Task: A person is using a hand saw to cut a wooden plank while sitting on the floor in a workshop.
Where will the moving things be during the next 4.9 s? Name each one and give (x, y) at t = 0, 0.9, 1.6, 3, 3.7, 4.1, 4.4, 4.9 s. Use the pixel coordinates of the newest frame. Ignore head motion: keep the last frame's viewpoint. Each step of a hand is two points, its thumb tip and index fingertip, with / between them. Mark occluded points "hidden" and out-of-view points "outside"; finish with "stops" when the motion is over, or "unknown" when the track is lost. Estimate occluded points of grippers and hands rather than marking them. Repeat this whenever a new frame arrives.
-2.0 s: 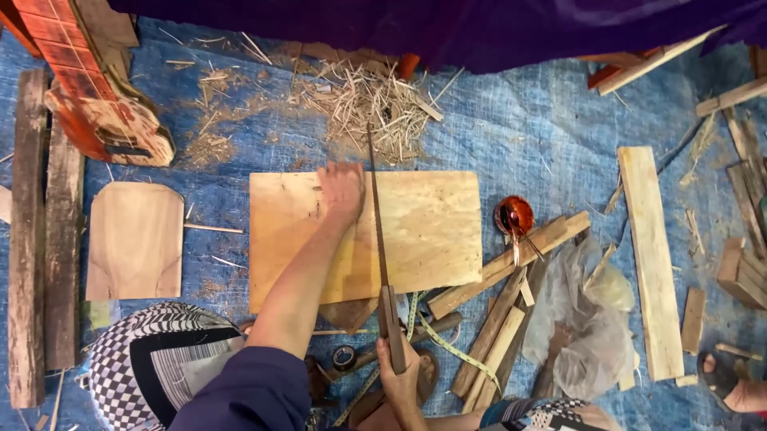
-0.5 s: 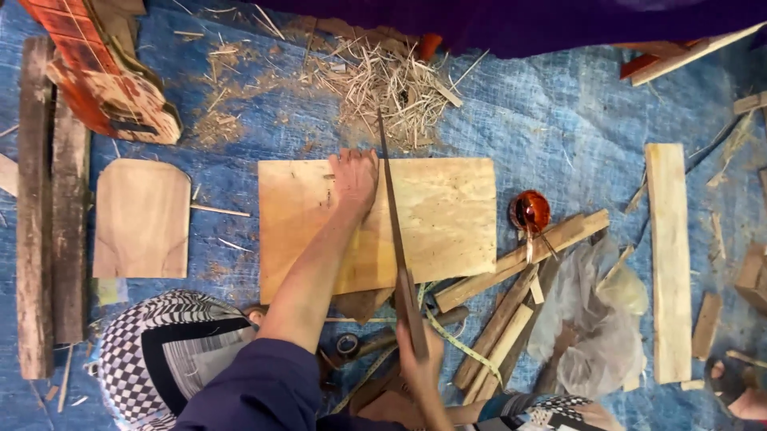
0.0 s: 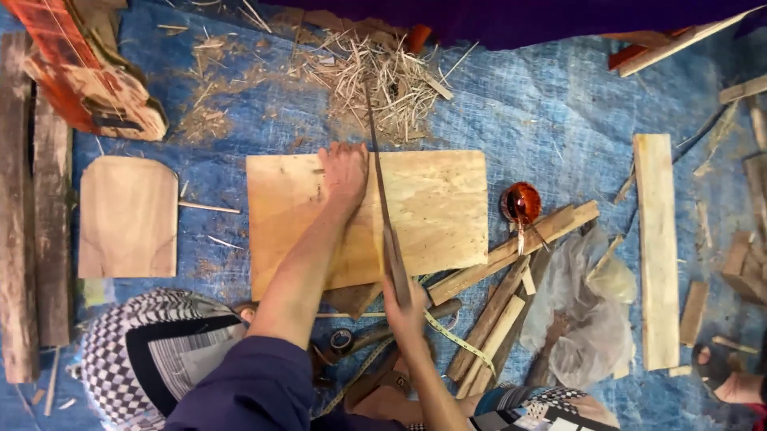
hand saw with wooden handle: (382, 198) (387, 223) (403, 261) (403, 264) (406, 262) (400, 240) (395, 235) (398, 220)
wide rectangular wooden plank: (368, 219) (364, 199) (388, 239) (383, 211) (385, 210) (385, 210) (375, 205) (374, 212)
left hand: (363, 147)/(354, 158) (357, 137)/(344, 137) (264, 242)/(233, 243) (246, 253)/(252, 252) (288, 253)/(268, 247) (360, 192)/(360, 181) (374, 147)/(361, 135) (375, 139)/(362, 151)
right hand: (383, 281)/(386, 291) (394, 318)/(393, 337) (400, 345)/(399, 356) (389, 348)/(392, 355) (394, 349)/(395, 357) (393, 331)/(394, 342) (388, 328)/(389, 331) (399, 305)/(396, 310)

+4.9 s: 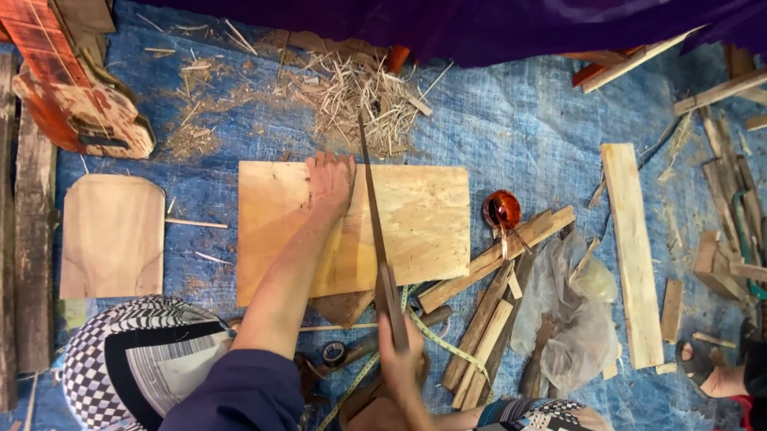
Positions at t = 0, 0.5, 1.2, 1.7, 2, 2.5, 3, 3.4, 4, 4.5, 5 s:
hand saw with wooden handle: (378, 235) (371, 196) (380, 242) (372, 204) (379, 257) (379, 251) (374, 223) (375, 242) (377, 231) (384, 269) (383, 269)
left hand: (352, 157)/(340, 169) (350, 157)/(340, 166) (351, 160)/(344, 170) (352, 160)/(344, 169) (347, 160)/(343, 164) (357, 157)/(352, 180) (354, 157)/(348, 169) (356, 155)/(350, 169) (334, 173)/(323, 154) (344, 313)/(339, 322) (344, 313)/(334, 317)
right hand: (382, 322)/(380, 327) (379, 273)/(374, 287) (386, 329)/(391, 311) (378, 279)/(368, 281) (381, 353)/(383, 353) (379, 343)/(380, 339) (380, 305)/(379, 299) (373, 328)/(383, 319) (383, 326)/(382, 330) (383, 347)/(377, 362) (383, 350)/(378, 362)

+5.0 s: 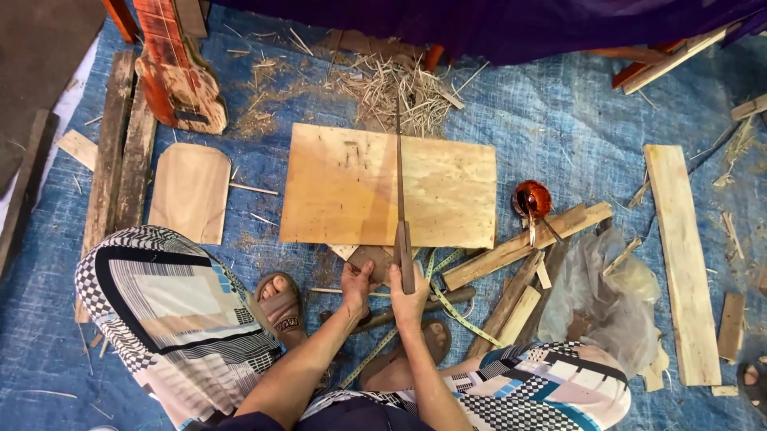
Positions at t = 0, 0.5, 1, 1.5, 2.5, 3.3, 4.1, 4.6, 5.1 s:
hand saw with wooden handle: (400, 192) (399, 202) (403, 201) (401, 197) (395, 191) (394, 192) (396, 198) (395, 173) (392, 148)
wide rectangular wooden plank: (391, 189) (391, 189) (391, 189) (382, 210) (382, 218) (382, 214) (383, 221) stops
left hand: (371, 257)/(363, 264) (367, 265)/(362, 274) (374, 229)/(372, 229) (387, 149)/(378, 134) (384, 138)/(379, 149) (382, 137)/(376, 152) (384, 142)/(378, 154) stops
right hand: (398, 261)/(394, 271) (394, 268)/(393, 281) (395, 268)/(394, 281) (396, 268)/(398, 272) (398, 250)/(393, 261) (394, 261)/(395, 262) (394, 267)/(395, 273) (395, 235)/(394, 244) (387, 209)/(387, 216)

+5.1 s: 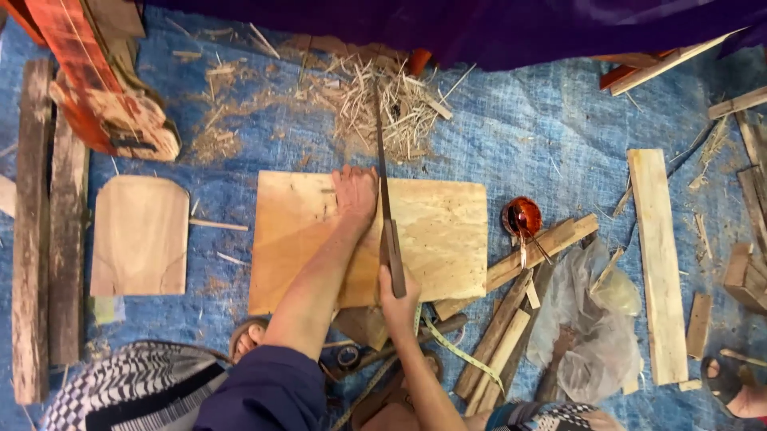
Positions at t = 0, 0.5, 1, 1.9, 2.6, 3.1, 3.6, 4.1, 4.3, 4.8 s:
hand saw with wooden handle: (385, 192) (384, 207) (392, 252) (393, 255) (387, 203) (385, 232) (386, 254) (390, 267) (385, 195) (382, 217)
right hand: (383, 271)/(382, 278) (386, 297)/(380, 295) (396, 344)/(395, 337) (396, 351)/(397, 358) (384, 285)/(384, 294) (382, 325)/(381, 322) (383, 350)/(388, 334) (389, 364)/(388, 368) (380, 274)/(380, 279) (378, 298)/(378, 299)

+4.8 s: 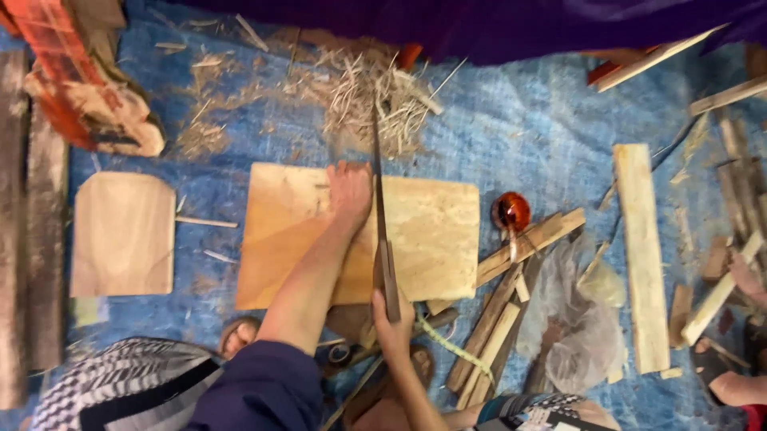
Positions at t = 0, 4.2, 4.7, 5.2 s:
hand saw with wooden handle: (381, 215) (384, 232) stops
wide rectangular wooden plank: (361, 237) (367, 215) stops
left hand: (370, 168)/(364, 179) (246, 350)/(242, 351) (235, 305)/(231, 309) (151, 248)/(147, 212)

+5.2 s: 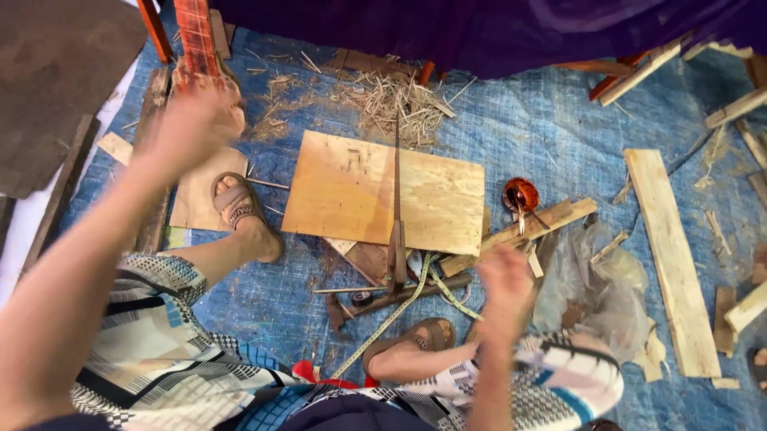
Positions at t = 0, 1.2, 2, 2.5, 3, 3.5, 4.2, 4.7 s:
hand saw with wooden handle: (397, 201) (395, 195) (397, 196) (394, 198) (395, 192) (396, 210) (395, 183) (402, 209)
left hand: (228, 126)/(230, 111) (293, 191)/(292, 191) (356, 177)/(354, 160) (385, 145)/(377, 137) (384, 142)/(378, 145) (381, 148)/(376, 150) (381, 146)/(377, 146) (385, 149)/(380, 152)
right hand: (492, 264)/(505, 247) (385, 256)/(393, 264) (390, 250)/(390, 256) (387, 248)/(387, 254) (385, 241)/(384, 244) (388, 251)/(387, 251) (388, 229)/(387, 232) (391, 261)/(391, 254)

